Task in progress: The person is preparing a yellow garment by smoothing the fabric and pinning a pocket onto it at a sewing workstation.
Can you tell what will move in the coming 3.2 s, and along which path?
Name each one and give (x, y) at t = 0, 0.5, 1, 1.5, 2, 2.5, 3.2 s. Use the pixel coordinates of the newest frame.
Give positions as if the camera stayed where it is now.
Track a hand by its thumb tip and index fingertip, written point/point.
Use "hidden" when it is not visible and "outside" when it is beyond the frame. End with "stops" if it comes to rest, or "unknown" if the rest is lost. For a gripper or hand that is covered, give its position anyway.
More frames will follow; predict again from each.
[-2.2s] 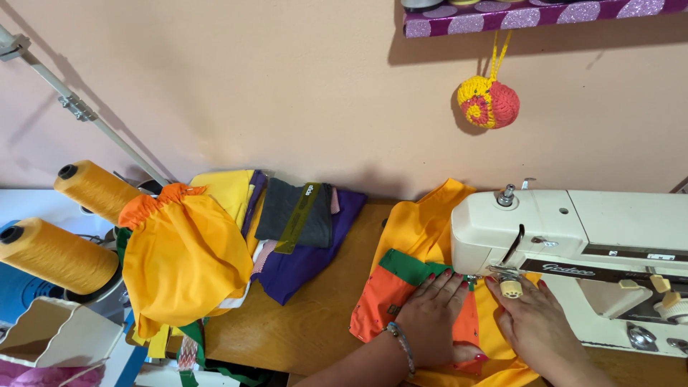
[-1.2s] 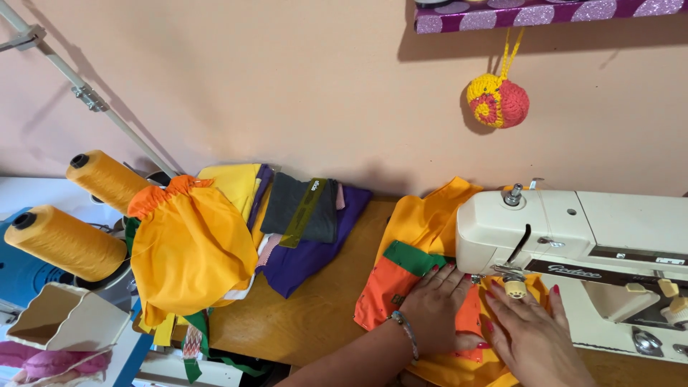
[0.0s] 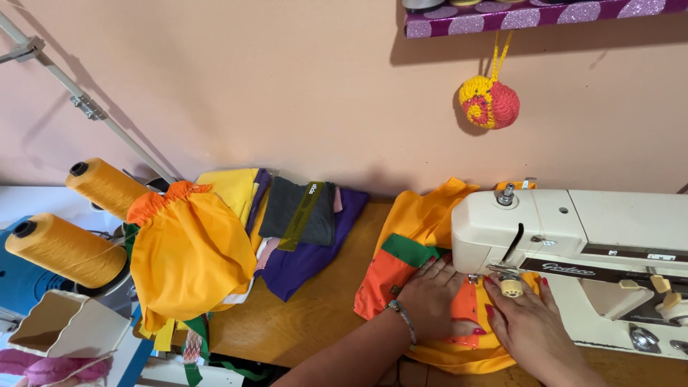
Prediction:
right hand: (491, 312)/(486, 280) (489, 305)/(485, 275) (502, 309)/(485, 289) (481, 307)/(474, 295) (484, 308)/(469, 294) (593, 375)/(583, 364) outside

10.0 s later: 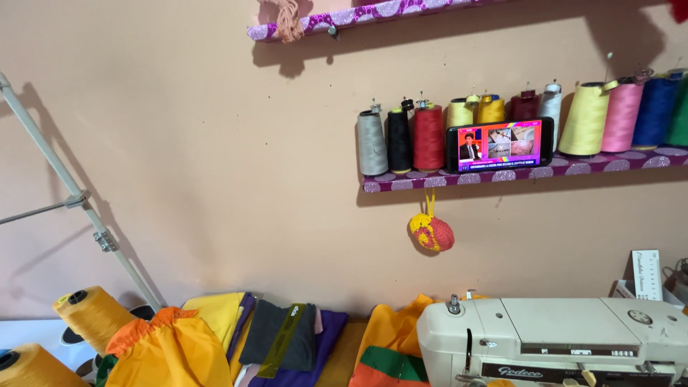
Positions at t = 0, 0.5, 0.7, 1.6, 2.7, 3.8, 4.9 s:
yellow garment with orange and green pocket: hidden outside outside (413, 386) (411, 381) (411, 375) (413, 372)

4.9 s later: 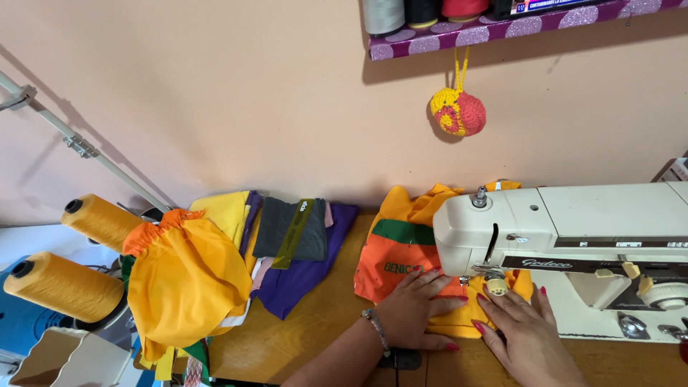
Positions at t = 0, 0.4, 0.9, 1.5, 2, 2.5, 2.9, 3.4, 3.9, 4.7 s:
right hand: (480, 329)/(480, 299) (482, 327)/(482, 295) (473, 309)/(465, 298) (484, 313)/(465, 299) (478, 316)/(465, 305) (485, 337)/(470, 322) (633, 343)/(628, 337) outside outside (487, 337)/(482, 306)

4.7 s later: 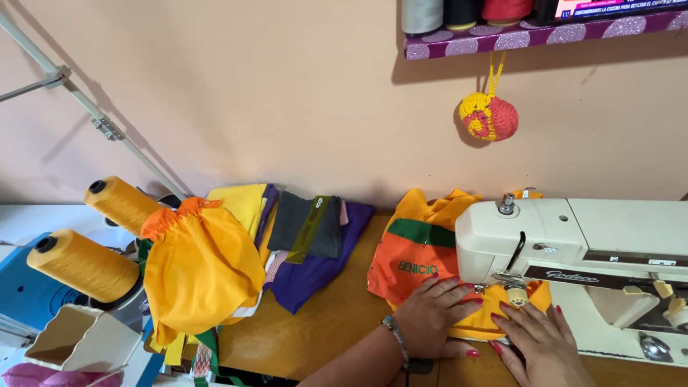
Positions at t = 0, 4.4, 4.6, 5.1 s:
left hand: (473, 355)/(480, 301) (406, 252)/(383, 223) (402, 246)/(383, 222) (404, 240)/(395, 226)
right hand: (498, 347)/(495, 316) (662, 368)/(640, 341) (637, 364)/(617, 338) (519, 284)/(523, 281)

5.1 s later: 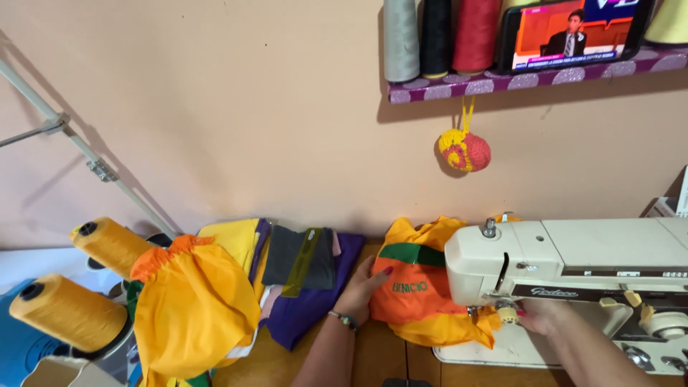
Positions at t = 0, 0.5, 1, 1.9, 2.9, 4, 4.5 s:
yellow garment with orange and green pocket: (428, 285) (419, 282) (424, 307) (410, 335) (413, 368) (407, 358) (393, 341)
left hand: (389, 271)/(381, 258) (381, 262)/(397, 262) (388, 304)/(392, 295) outside/(447, 374) outside (387, 292)/(390, 275) (471, 355)/(462, 316)

